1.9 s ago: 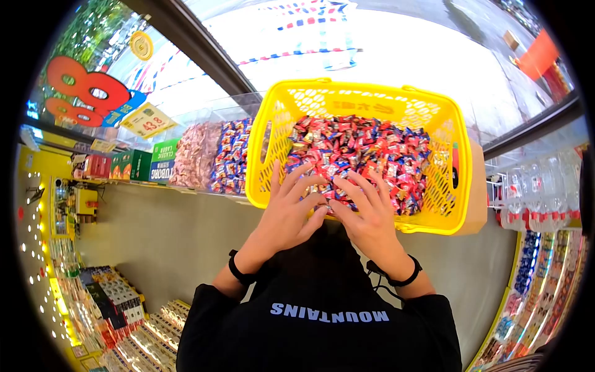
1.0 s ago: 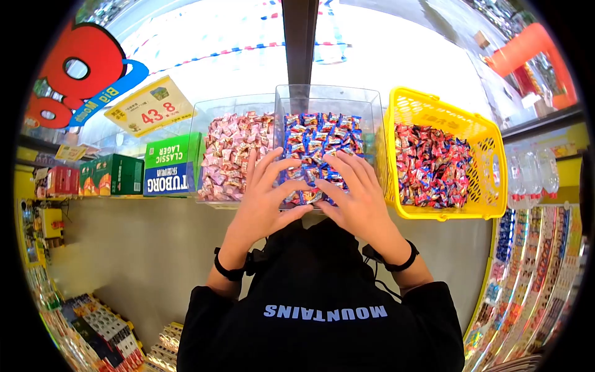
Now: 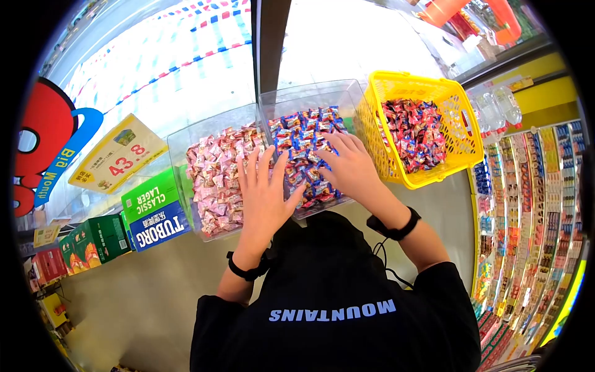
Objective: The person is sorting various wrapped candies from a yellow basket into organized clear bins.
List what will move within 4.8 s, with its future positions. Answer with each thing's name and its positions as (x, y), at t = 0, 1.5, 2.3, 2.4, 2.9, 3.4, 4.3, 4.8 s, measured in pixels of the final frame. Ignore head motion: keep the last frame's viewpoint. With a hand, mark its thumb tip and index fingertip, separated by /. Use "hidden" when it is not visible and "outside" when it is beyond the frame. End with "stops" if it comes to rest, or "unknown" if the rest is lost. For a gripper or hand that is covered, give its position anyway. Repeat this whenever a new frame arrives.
blue and red wrapped candy: hidden hidden hidden hidden (439, 168) (443, 173) (397, 184) hidden
left hand: (298, 186)/(285, 153) (426, 166)/(428, 144) (428, 165)/(426, 147) (427, 165)/(426, 147) (434, 171)/(442, 161) (437, 177)/(440, 176) (398, 192)/(392, 178) (363, 135)/(356, 127)
right hand: (321, 170)/(318, 151) (448, 176)/(452, 154) (413, 151)/(406, 145) (419, 149)/(413, 142) (437, 173)/(435, 161) (442, 177)/(443, 165) (404, 180)/(404, 171) (416, 171)/(416, 160)

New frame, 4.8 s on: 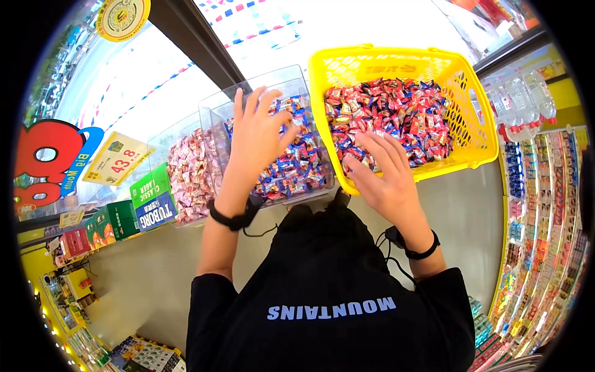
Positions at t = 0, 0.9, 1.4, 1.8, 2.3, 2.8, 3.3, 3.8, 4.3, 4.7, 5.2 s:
left hand: (296, 129)/(287, 121) (302, 119)/(296, 98) (353, 149)/(358, 123) (347, 148)/(350, 124) (350, 149)/(350, 125) (350, 149)/(352, 125) (348, 192)/(356, 171) (346, 196)/(339, 180) (287, 128)/(281, 119) (288, 114)/(285, 108) (318, 138)/(315, 103)
right hand: (357, 173)/(352, 158) (415, 157)/(415, 145) (396, 126)/(391, 116) (394, 134)/(382, 125) (395, 133)/(385, 122) (394, 129)/(390, 126) (374, 187)/(373, 186) (363, 185)/(361, 178) (356, 163)/(346, 146) (360, 159)/(349, 140) (360, 155)/(353, 130)

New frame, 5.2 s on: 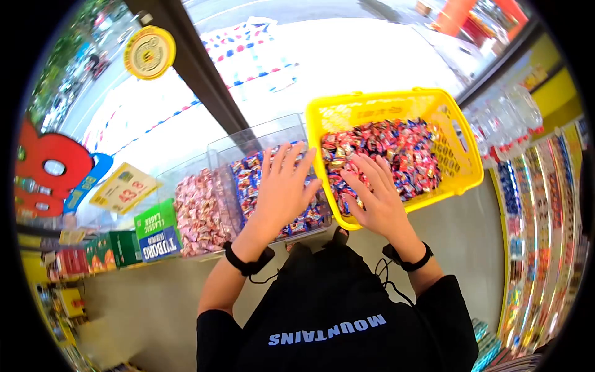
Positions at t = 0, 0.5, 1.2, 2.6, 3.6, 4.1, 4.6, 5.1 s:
blue and red wrapped candy: hidden hidden hidden hidden (408, 193) (375, 214) (257, 228) hidden
left hand: (316, 181)/(313, 150) (356, 198)/(355, 162) (379, 190)/(376, 160) (375, 188)/(371, 169) (401, 202)/(402, 194) (365, 225)/(362, 218) (255, 230)/(248, 226) (230, 216)/(218, 190)
right hand: (353, 194)/(346, 172) (365, 189)/(364, 164) (423, 191)/(422, 174) (394, 187)/(388, 180) (414, 192)/(415, 185) (387, 210)/(387, 205) (268, 224)/(262, 216) (248, 203)/(252, 192)

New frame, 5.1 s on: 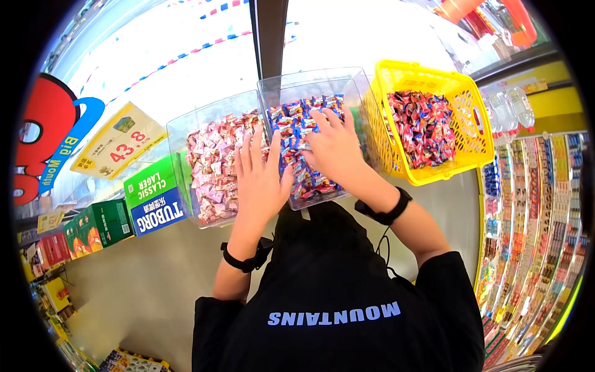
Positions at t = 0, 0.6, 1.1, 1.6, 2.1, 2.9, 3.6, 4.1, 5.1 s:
left hand: (286, 168)/(277, 135) (286, 168)/(276, 135) (350, 173)/(355, 140) (415, 154)/(417, 126) (415, 143)/(417, 116) (370, 149)/(366, 126) (420, 174)/(422, 155) (412, 163)/(417, 156) (358, 147)/(351, 144)
right hand: (305, 153)/(312, 141) (305, 163)/(307, 149) (381, 183)/(382, 164) (441, 178)/(447, 157) (454, 149)/(453, 136) (396, 160)/(394, 146) (428, 169)/(431, 156) (421, 164)/(424, 154) (421, 158)/(423, 149)

